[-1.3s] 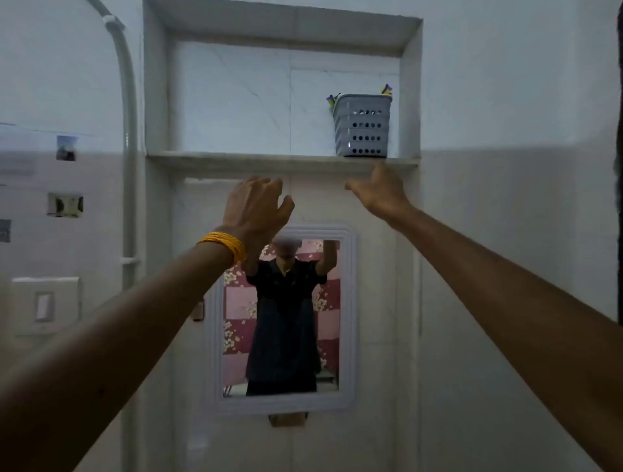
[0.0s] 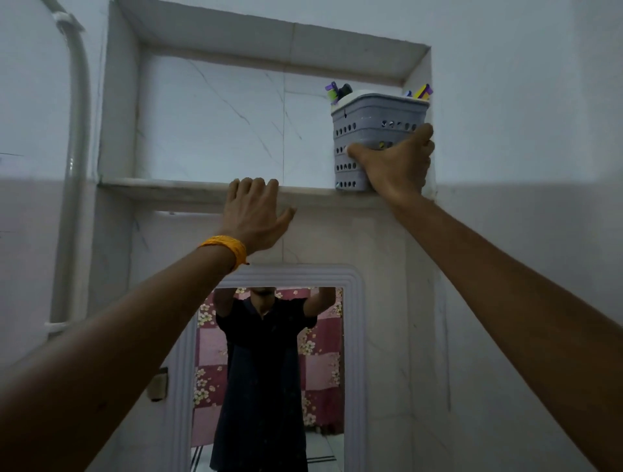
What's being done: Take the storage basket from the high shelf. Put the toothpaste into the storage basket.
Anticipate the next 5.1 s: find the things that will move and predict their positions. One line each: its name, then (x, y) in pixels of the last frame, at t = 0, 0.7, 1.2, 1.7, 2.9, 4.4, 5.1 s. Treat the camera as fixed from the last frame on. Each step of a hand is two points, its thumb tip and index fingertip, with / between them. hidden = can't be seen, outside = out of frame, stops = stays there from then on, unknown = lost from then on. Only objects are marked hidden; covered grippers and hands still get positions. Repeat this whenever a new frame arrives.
gray perforated storage basket: (378, 141) outside outside outside outside outside outside
left hand: (293, 208)/(272, 189) outside outside outside outside outside outside
right hand: (347, 146)/(414, 131) outside/(402, 469) outside outside outside outside outside

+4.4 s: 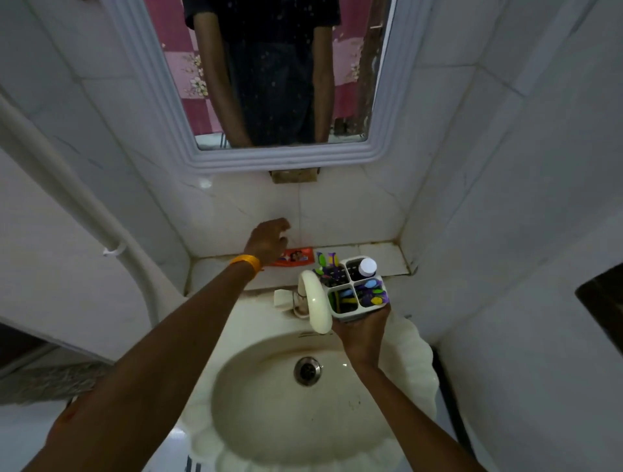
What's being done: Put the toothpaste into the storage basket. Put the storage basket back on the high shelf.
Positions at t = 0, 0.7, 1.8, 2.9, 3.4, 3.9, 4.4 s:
gray perforated storage basket: (354, 290) (355, 291) (356, 290) (366, 274) (459, 104) hidden hidden
purple and red toothpaste tube with white cap: (362, 271) (363, 271) (363, 270) (375, 247) (509, 7) hidden hidden
orange-red toothpaste tube with red cap: (291, 257) (286, 260) (341, 286) (356, 267) (465, 40) hidden hidden
left hand: (282, 240)/(286, 227) (271, 273)/(268, 261) (351, 262)/(326, 261) (298, 209)/(288, 195) outside unknown
right hand: (325, 322)/(367, 287) (325, 322)/(369, 292) (323, 316)/(371, 287) (338, 294)/(384, 270) (410, 116)/(487, 86) unknown

